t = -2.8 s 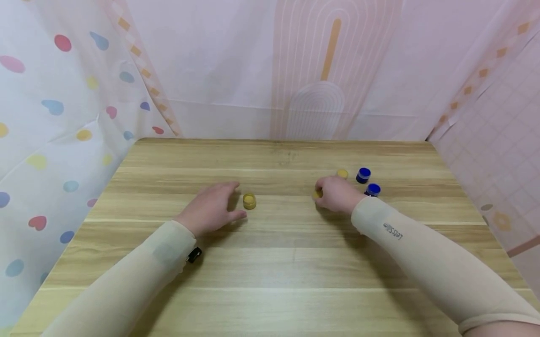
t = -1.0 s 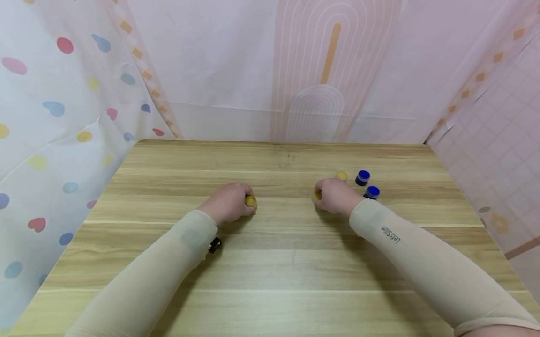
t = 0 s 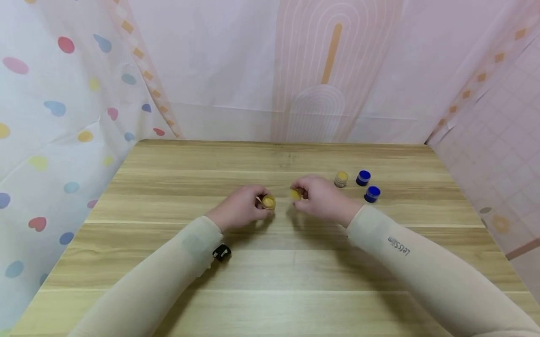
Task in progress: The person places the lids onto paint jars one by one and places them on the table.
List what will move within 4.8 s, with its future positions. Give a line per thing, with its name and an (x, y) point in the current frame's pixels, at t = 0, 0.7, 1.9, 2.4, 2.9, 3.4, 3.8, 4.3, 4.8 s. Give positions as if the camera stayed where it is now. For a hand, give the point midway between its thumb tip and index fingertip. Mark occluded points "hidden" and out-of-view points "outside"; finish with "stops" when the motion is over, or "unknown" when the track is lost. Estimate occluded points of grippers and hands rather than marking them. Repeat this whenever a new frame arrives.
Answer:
small yellow paint jar: (268, 203) (280, 206) stops
yellow paint jar lid: (296, 195) (284, 201) stops
left hand: (260, 208) (270, 210) stops
right hand: (281, 197) (271, 203) stops

